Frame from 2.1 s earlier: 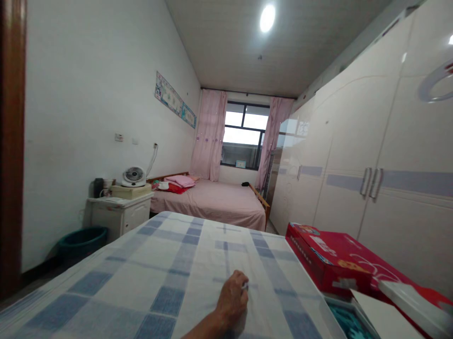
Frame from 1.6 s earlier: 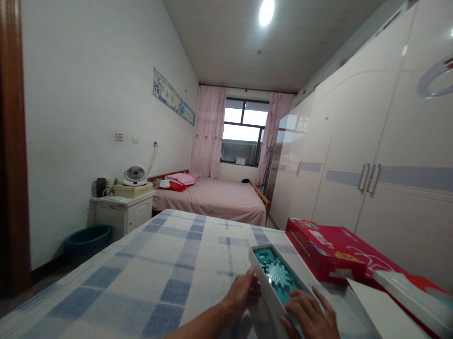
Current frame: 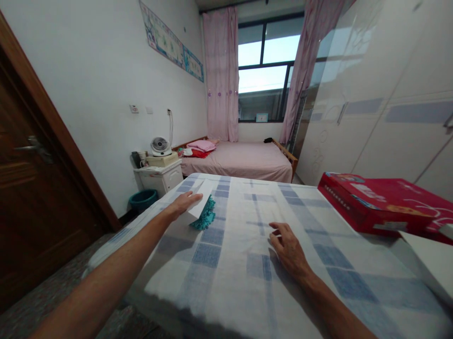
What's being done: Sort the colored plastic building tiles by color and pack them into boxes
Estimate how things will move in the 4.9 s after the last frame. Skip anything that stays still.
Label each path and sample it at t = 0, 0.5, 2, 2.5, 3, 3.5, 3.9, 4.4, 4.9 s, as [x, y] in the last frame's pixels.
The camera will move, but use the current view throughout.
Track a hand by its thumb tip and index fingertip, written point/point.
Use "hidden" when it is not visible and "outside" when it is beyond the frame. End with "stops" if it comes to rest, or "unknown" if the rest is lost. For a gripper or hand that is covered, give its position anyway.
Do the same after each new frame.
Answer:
small white box with grey interior: [199, 201] hidden [230, 184] stops
plain white card: [432, 256] [432, 256] [432, 256] [432, 256] outside [310, 229] [256, 191] [255, 196] [255, 196]
printed paper leaflet: hidden hidden hidden [439, 258] [439, 258] [439, 258] [439, 258] outside [452, 261]
right hand: [274, 237]/[268, 227] [275, 235]/[269, 228] [236, 191]/[236, 182] [351, 223]/[362, 208] outside [319, 245]/[320, 235] [259, 194]/[268, 187] outside [447, 280]/outside

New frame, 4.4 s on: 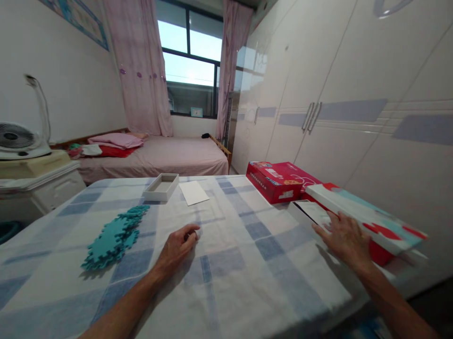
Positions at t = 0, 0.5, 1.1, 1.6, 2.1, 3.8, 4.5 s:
printed paper leaflet: [315, 213] [315, 211] [197, 192] stops
long white box: [304, 218] [304, 218] [304, 218] [311, 220] hidden [81, 218] [51, 207]
bunch of purple tiles: hidden hidden [318, 221] [313, 217] hidden [125, 225] [117, 234]
left hand: [196, 234]/[201, 230] [196, 235]/[201, 230] [195, 234]/[202, 230] [196, 235]/[202, 231] [197, 236]/[204, 231] [101, 204]/[104, 212] [65, 198]/[62, 188]
right hand: [315, 222]/[325, 214] [312, 222]/[319, 211] [201, 193]/[212, 183] [312, 230]/[319, 220] unknown

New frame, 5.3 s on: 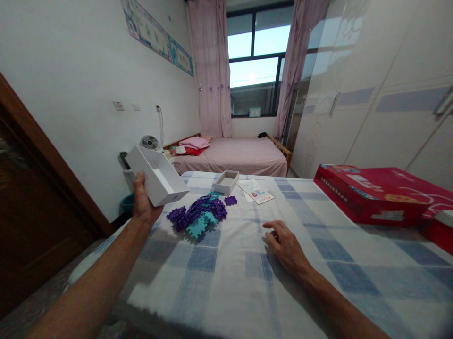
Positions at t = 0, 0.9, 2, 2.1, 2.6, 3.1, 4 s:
bunch of teal tiles: [201, 224] [201, 224] [201, 224] [201, 224] [201, 224] [201, 228] [202, 236]
long white box: [157, 175] [282, 188] [273, 183] [274, 182] [251, 183] stops
bunch of purple tiles: [198, 212] [198, 212] [198, 212] [198, 212] [198, 212] [185, 216] [208, 217]
left hand: [148, 174]/[159, 168] [246, 210]/[255, 216] [247, 212]/[258, 219] [248, 212]/[258, 219] [240, 208]/[250, 211] [211, 195]/[216, 188] [191, 208]/[195, 204]
right hand: [269, 234]/[263, 229] [292, 197]/[291, 195] [275, 192]/[276, 190] [271, 190]/[272, 190] [239, 196]/[235, 192] [220, 195]/[217, 192] [221, 203]/[222, 202]

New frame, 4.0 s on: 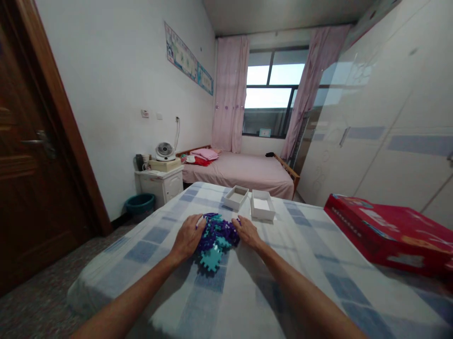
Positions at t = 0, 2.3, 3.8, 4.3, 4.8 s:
bunch of purple tiles: [216, 233] [204, 233] stops
teal, red and white box lid: hidden outside [294, 226] stops
open red shoebox: outside outside outside [395, 276] [332, 256]
bunch of orange tiles: hidden hidden outside [450, 306] [324, 262]
left hand: [204, 221]/[206, 217] [271, 255]/[271, 254] [271, 255]/[272, 255] [273, 256]/[276, 256] [265, 253]/[274, 259]

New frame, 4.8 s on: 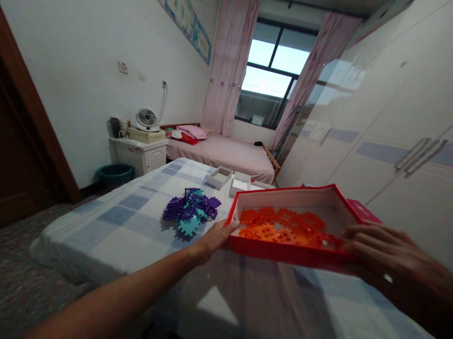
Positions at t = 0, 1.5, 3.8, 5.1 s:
open red shoebox: [294, 226] [205, 175] [303, 248] [285, 196]
bunch of orange tiles: [287, 229] [188, 203] [201, 210] [211, 213]
left hand: [240, 221]/[246, 227] [212, 213]/[225, 206] [232, 217]/[235, 197] [198, 200]/[199, 197]

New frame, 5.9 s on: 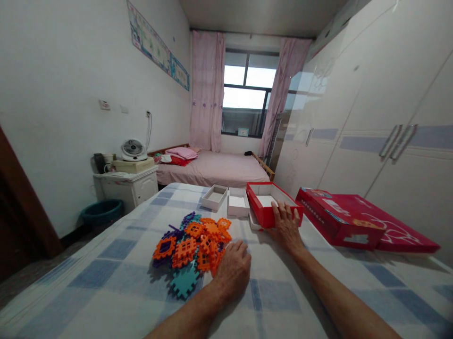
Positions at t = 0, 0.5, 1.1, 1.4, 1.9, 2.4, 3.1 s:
red printed gift box: [338, 218] [338, 218] [333, 213] [340, 215] [338, 224] [391, 302] [396, 305]
left hand: [247, 261]/[248, 263] [243, 260]/[244, 259] [238, 256]/[242, 256] [239, 254]/[242, 256] [239, 254]/[242, 255] [276, 279]/[292, 273] [362, 307]/[376, 304]
right hand: [266, 222]/[273, 203] [256, 228]/[254, 210] [342, 228]/[341, 221] [337, 222]/[340, 219] [354, 234]/[358, 235] outside [435, 335]/[425, 309]

